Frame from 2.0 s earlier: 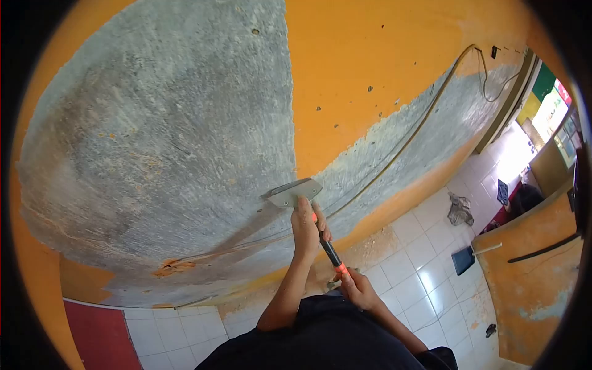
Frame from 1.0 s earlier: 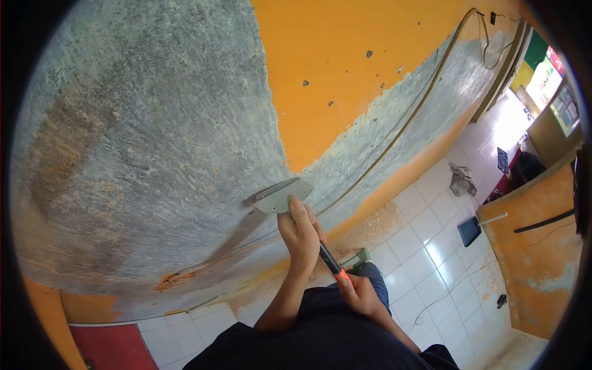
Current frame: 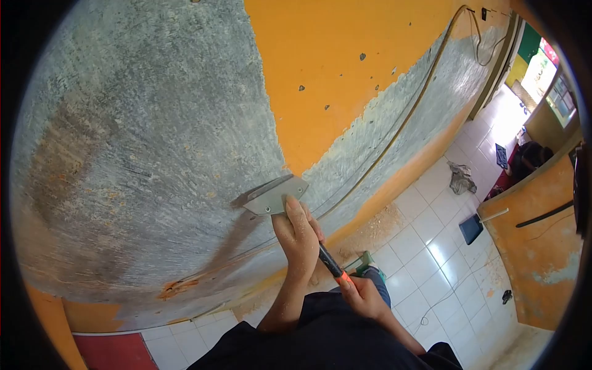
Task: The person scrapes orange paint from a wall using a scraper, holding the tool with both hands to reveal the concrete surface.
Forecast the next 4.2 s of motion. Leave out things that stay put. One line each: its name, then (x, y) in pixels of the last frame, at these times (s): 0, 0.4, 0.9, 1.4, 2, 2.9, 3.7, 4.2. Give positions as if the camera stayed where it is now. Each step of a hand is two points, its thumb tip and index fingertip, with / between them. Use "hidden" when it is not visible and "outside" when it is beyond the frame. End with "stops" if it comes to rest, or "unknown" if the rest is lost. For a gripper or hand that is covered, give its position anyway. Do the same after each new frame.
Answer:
left hand: (288, 197)/(300, 216) (288, 195)/(299, 214) (293, 195)/(300, 210) (291, 189)/(300, 207) (296, 188)/(302, 204) (286, 185)/(297, 203) (274, 203)/(309, 207) (275, 203)/(310, 205)
right hand: (342, 282)/(344, 294) (341, 280)/(342, 293) (339, 280)/(340, 293) (342, 272)/(346, 285) (343, 278)/(346, 291) (344, 285)/(344, 282) (349, 297)/(350, 270) (353, 297)/(353, 269)

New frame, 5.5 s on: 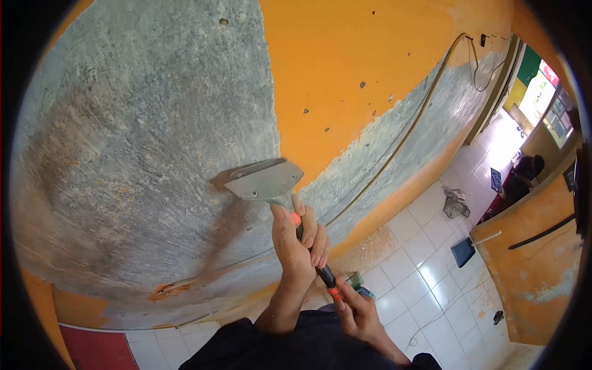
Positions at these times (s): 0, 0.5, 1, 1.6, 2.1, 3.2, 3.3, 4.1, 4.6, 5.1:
metal scraper with black and orange handle: (296, 221) (298, 218) (298, 214) (300, 216) (301, 214) (300, 216) (303, 208) (303, 190) (309, 188) (299, 184)
left hand: (270, 213)/(302, 217) (269, 208)/(303, 212) (265, 204)/(302, 211) (272, 207)/(305, 214) (269, 204)/(303, 211) (268, 198)/(304, 206) (269, 196)/(305, 203) (263, 179)/(306, 187) unknown
right hand: (337, 306)/(337, 282) (343, 303)/(343, 278) (344, 304)/(345, 280) (346, 307)/(346, 283) (347, 302)/(347, 278) (347, 307)/(347, 284) (350, 303)/(351, 276) (355, 303)/(356, 271) (354, 303)/(355, 273) (359, 304)/(359, 270)

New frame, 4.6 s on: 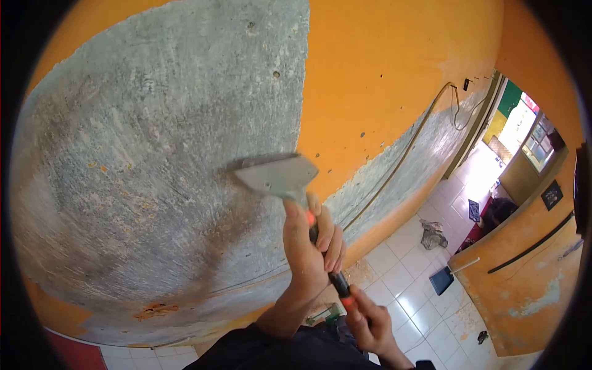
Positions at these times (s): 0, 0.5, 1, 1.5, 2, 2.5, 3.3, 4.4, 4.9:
metal scraper with black and orange handle: (311, 220) (312, 216) (315, 210) (319, 200) (324, 196) (327, 183) (336, 158) (345, 137) (349, 139)
right hand: (350, 318)/(350, 292) (356, 317)/(355, 288) (362, 317)/(359, 285) (372, 312)/(370, 277) (379, 317)/(387, 287) (386, 324)/(390, 286) (394, 318)/(401, 278) (408, 309)/(417, 266) (413, 315)/(419, 271)

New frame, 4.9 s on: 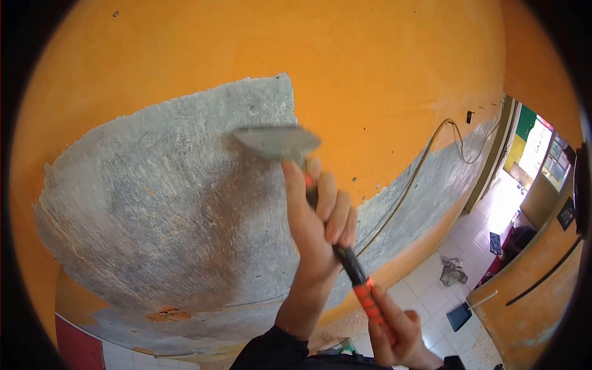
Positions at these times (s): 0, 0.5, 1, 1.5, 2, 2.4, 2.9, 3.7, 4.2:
metal scraper with black and orange handle: (311, 188) (309, 182) (311, 172) (314, 154) (316, 137) (310, 148) (310, 147) (305, 149) (302, 157)
left hand: (281, 162)/(319, 169) (273, 154)/(316, 160) (281, 149)/(318, 156) (273, 127)/(316, 134) (282, 110)/(321, 116) (281, 114)/(317, 123) (280, 116)/(315, 124) (259, 110)/(299, 116) (258, 119)/(296, 125)
right hand: (374, 328)/(377, 289) (377, 322)/(384, 281) (384, 323)/(386, 281) (390, 315)/(391, 270) (404, 312)/(404, 258) (394, 315)/(398, 264) (399, 319)/(404, 268) (407, 319)/(407, 264) (399, 322)/(399, 273)

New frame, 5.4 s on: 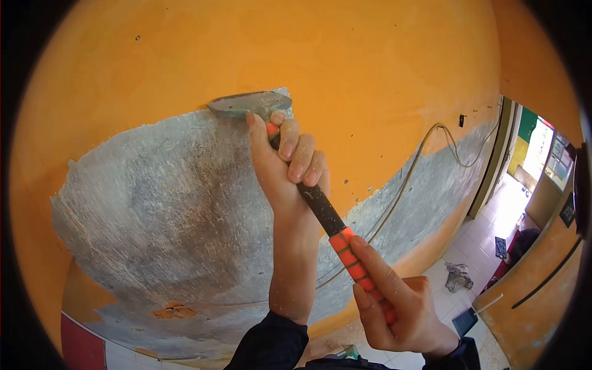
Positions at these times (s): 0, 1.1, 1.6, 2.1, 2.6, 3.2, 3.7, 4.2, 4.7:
metal scraper with black and orange handle: (277, 142) (292, 137) (299, 136) (303, 198) (300, 151) (300, 183) (300, 191) (306, 260) (305, 287)
left hand: (244, 121)/(275, 120) (261, 116)/(292, 118) (269, 114)/(302, 121) (281, 178)/(309, 186) (274, 127)/(305, 136) (276, 162)/(306, 171) (276, 168)/(305, 177) (286, 242)/(310, 250) (299, 263)/(309, 276)
right hand: (367, 296)/(361, 245) (374, 290)/(370, 241) (370, 287)/(370, 236) (352, 311)/(356, 274) (350, 296)/(354, 252) (351, 306)/(352, 271) (349, 306)/(351, 270) (330, 331)/(334, 311) (324, 329)/(322, 338)

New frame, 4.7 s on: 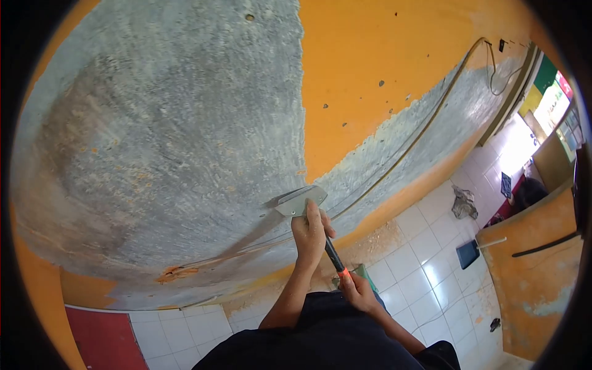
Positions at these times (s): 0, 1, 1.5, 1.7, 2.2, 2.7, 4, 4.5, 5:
left hand: (312, 202)/(325, 216) (305, 195)/(311, 222) (305, 194)/(313, 219) (305, 192)/(314, 216) (305, 188)/(312, 207) (310, 190)/(315, 207) (308, 188)/(315, 206) (291, 202)/(322, 211) (291, 205)/(321, 215)
right hand: (344, 277)/(341, 287) (334, 282)/(336, 290) (335, 280)/(335, 287) (336, 281)/(339, 289) (336, 283)/(338, 293) (339, 283)/(341, 296) (342, 297)/(347, 273) (341, 291)/(345, 269) (347, 295)/(350, 273)

